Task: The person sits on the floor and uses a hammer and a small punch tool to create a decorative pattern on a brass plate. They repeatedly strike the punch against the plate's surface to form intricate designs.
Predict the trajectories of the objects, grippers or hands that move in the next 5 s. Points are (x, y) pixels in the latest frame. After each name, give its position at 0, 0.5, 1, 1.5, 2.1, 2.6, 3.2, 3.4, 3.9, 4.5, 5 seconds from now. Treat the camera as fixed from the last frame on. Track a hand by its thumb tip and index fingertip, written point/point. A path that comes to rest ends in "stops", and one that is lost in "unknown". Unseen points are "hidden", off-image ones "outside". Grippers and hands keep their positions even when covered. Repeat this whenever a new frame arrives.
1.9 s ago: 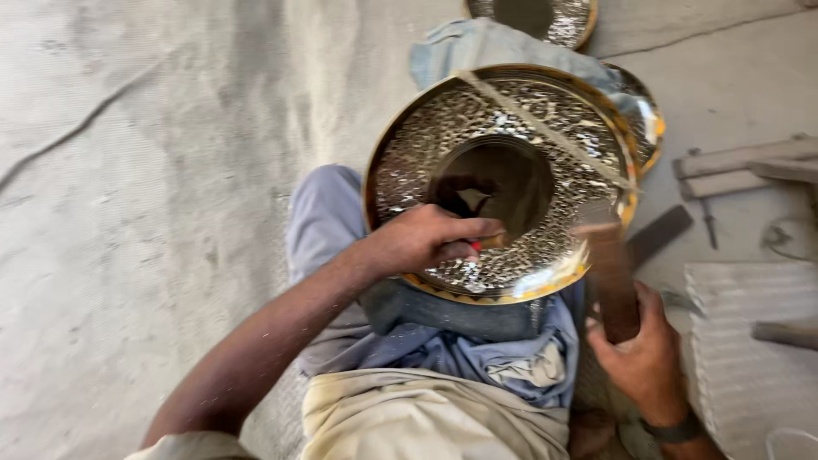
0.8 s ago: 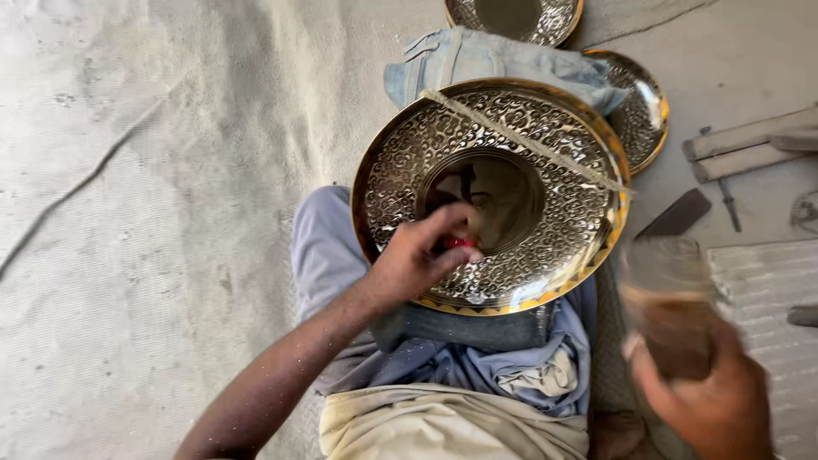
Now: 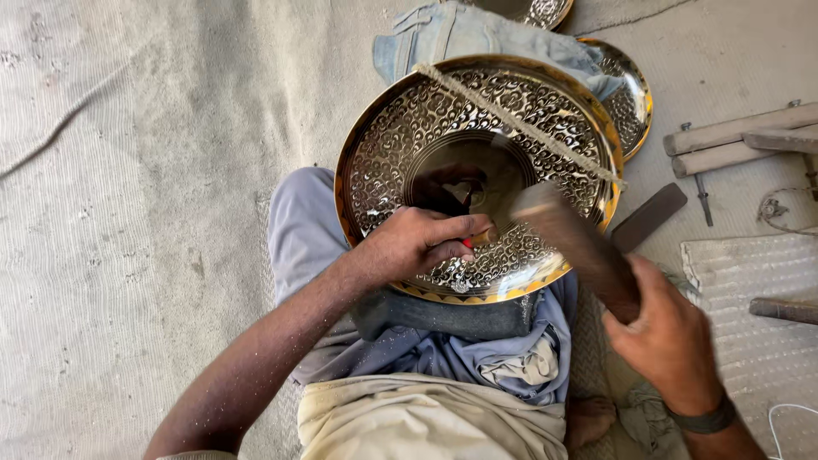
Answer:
wooden bar mallet: (585, 253) (589, 282) (686, 225) (575, 260) (561, 253) (565, 260) (568, 260) (609, 266) (573, 271) (568, 288) (552, 294)
small punch tool with red band: (477, 238) (458, 228) (467, 232) (479, 242) (461, 238) (463, 239) (462, 245) stops
left hand: (469, 258)/(487, 218) (468, 247)/(479, 216) (465, 255)/(470, 216) (480, 255)/(487, 222) (457, 256)/(467, 223) (458, 261)/(471, 227) (460, 266)/(470, 229) (459, 266)/(470, 229) (457, 265)/(472, 231) (459, 266)/(479, 230) (458, 267)/(479, 231)
right hand: (606, 313)/(628, 263) (592, 334)/(619, 286) (593, 295)/(614, 264) (611, 314)/(616, 246) (581, 314)/(600, 252) (602, 321)/(624, 257) (589, 310)/(613, 266) (588, 315)/(616, 260) (590, 335)/(609, 274) (586, 349)/(604, 294) (578, 346)/(608, 298)

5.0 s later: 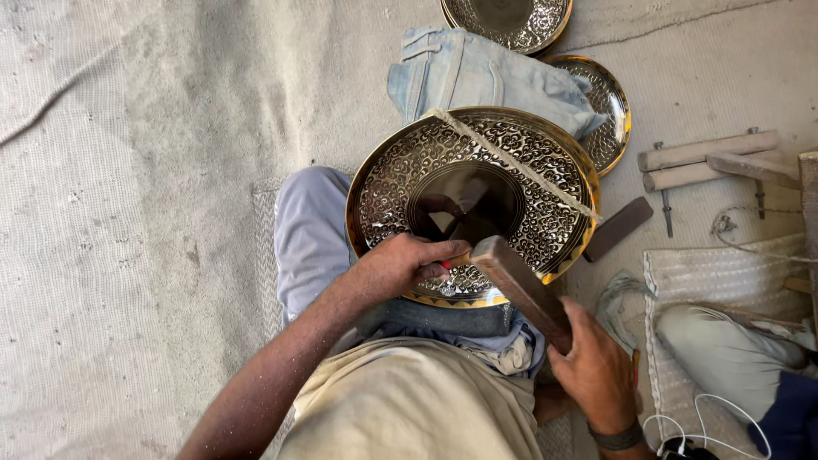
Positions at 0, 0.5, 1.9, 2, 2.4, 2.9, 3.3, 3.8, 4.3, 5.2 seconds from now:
wooden bar mallet: (527, 294) (521, 294) (521, 281) (586, 277) (589, 282) (525, 284) (527, 288) (563, 291) (489, 268) (508, 263)
small punch tool with red band: (454, 261) (454, 260) (450, 256) (448, 252) (450, 252) (453, 250) (435, 245) (387, 302) (410, 277) (412, 275)
left hand: (447, 276)/(466, 244) (442, 271)/(466, 243) (443, 268)/(461, 236) (442, 268)/(462, 236) (441, 266)/(461, 234) (442, 264)/(464, 234) (430, 253)/(438, 228) (399, 296)/(374, 273) (419, 280)/(400, 261) (419, 275)/(404, 254)
right hand: (546, 340)/(573, 299) (539, 345)/(565, 302) (550, 323)/(579, 285) (550, 324)/(580, 285) (558, 318)/(582, 292) (547, 325)/(577, 285) (542, 341)/(566, 295) (529, 355)/(556, 317) (536, 317)/(521, 245) (549, 270)/(493, 222)

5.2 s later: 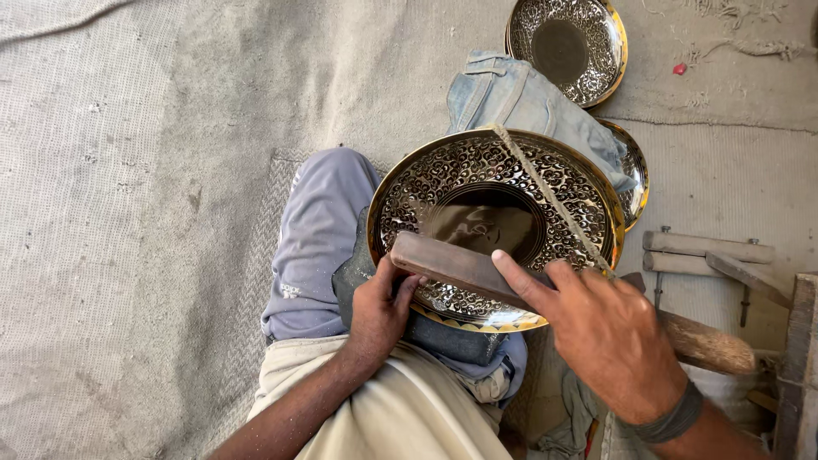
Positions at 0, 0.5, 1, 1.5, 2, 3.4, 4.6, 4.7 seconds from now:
wooden bar mallet: (511, 286) (493, 267) (495, 261) (570, 296) (532, 327) (540, 313) (557, 328) (550, 316)
small punch tool with red band: (409, 275) (409, 267) (407, 268) (430, 253) (475, 263) stops
left hand: (416, 277)/(408, 253) (417, 278)/(407, 254) (415, 275)/(405, 253) (440, 269)/(440, 242) (463, 274)/(495, 252) (461, 276)/(494, 254) stops
right hand: (547, 305)/(511, 242) (547, 316)/(506, 241) (535, 306)/(523, 235) (541, 350)/(600, 296) (520, 369)/(571, 339) (531, 368)/(575, 332) (525, 362)/(584, 327) (525, 362)/(575, 326)

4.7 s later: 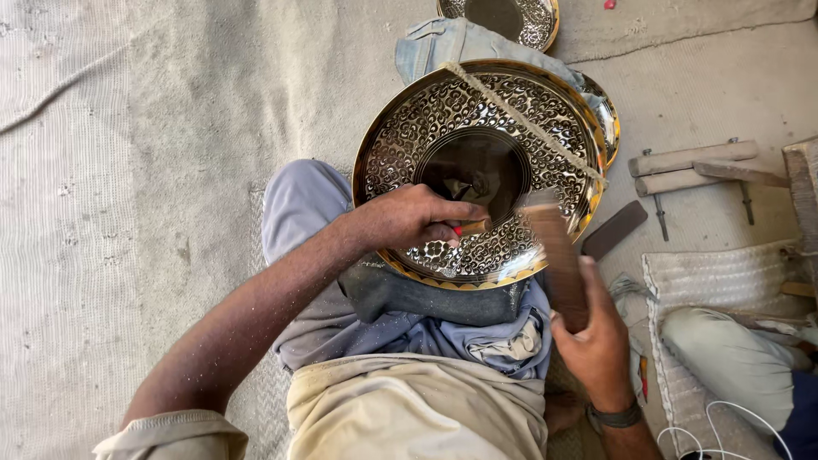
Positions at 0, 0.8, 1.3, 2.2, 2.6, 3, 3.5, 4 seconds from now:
wooden bar mallet: (557, 262) (529, 253) (539, 233) (553, 229) (522, 248) (671, 190) (505, 235) (526, 228)
small punch tool with red band: (468, 229) (463, 224) (440, 218) (437, 218) (438, 222) (445, 207) (414, 240) (416, 240)
left hand: (454, 243)/(486, 213) (457, 232)/(481, 198) (437, 234)/(440, 198) (440, 238)/(442, 201) (443, 238)/(444, 200) (441, 229)/(445, 194) (424, 249)/(412, 226) (425, 248)/(414, 223)
right hand: (548, 318)/(584, 262) (559, 302)/(594, 249) (545, 288)/(570, 232) (553, 296)/(571, 220) (558, 294)/(570, 224) (573, 263)/(597, 230) (556, 288)/(543, 215) (564, 262)/(535, 184)

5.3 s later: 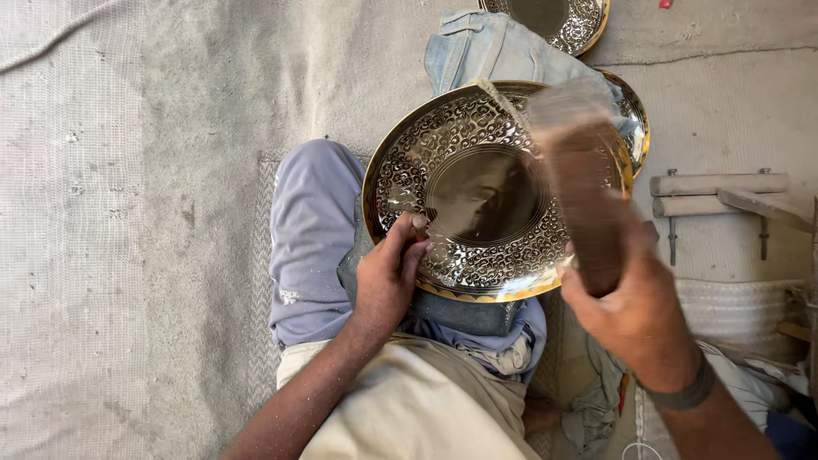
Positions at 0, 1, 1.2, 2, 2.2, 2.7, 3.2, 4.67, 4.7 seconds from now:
wooden bar mallet: (585, 192) (535, 261) (534, 258) (529, 250) (523, 247) (567, 233) (543, 236) (602, 234) (621, 231)
small punch tool with red band: (419, 231) (431, 242) (431, 240) (437, 239) (437, 238) (425, 247) (435, 249) (421, 221) (434, 219)
left hand: (424, 248)/(416, 224) (441, 251)/(435, 227) (442, 250)/(435, 227) (437, 253)/(433, 221) (439, 253)/(434, 223) (440, 254)/(425, 235) (445, 258)/(437, 235) (438, 234)/(434, 214) (443, 233)/(441, 211)
right hand: (558, 276)/(564, 204) (576, 303)/(568, 229) (586, 298)/(562, 240) (597, 306)/(560, 240) (588, 308)/(570, 234) (576, 303)/(596, 217) (592, 292)/(582, 221) (573, 298)/(608, 247) (573, 297)/(614, 250)

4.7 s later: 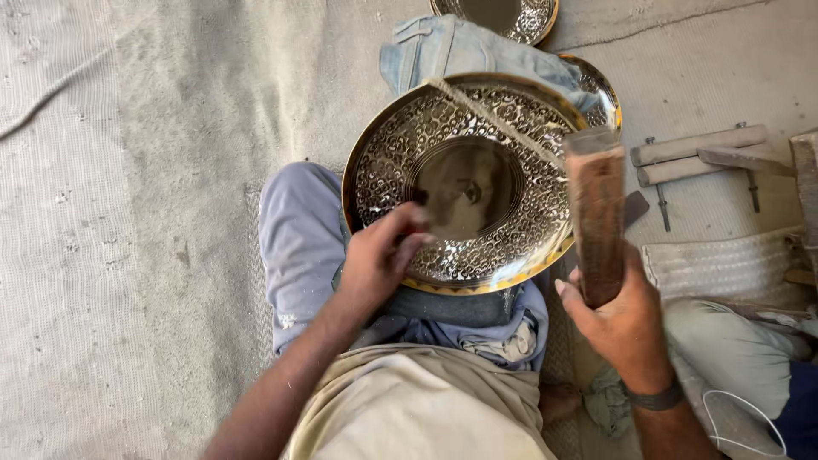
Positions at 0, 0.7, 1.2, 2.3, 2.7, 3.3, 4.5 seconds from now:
wooden bar mallet: (597, 217) (554, 242) (531, 256) (556, 248) (545, 247) (536, 254) (638, 230)
small punch tool with red band: (415, 230) (458, 226) stops
left hand: (426, 242)/(421, 221) (453, 245)/(469, 209) (449, 243)/(468, 211) (453, 241)/(468, 208) (455, 239)/(470, 209) (456, 240)/(471, 205) (454, 241)/(463, 208)
right hand: (563, 287)/(594, 237) (559, 298)/(583, 254) (557, 299)/(583, 253) (552, 302)/(579, 257) (554, 302)/(578, 259) (559, 300)/(589, 252) (560, 286)/(588, 244)

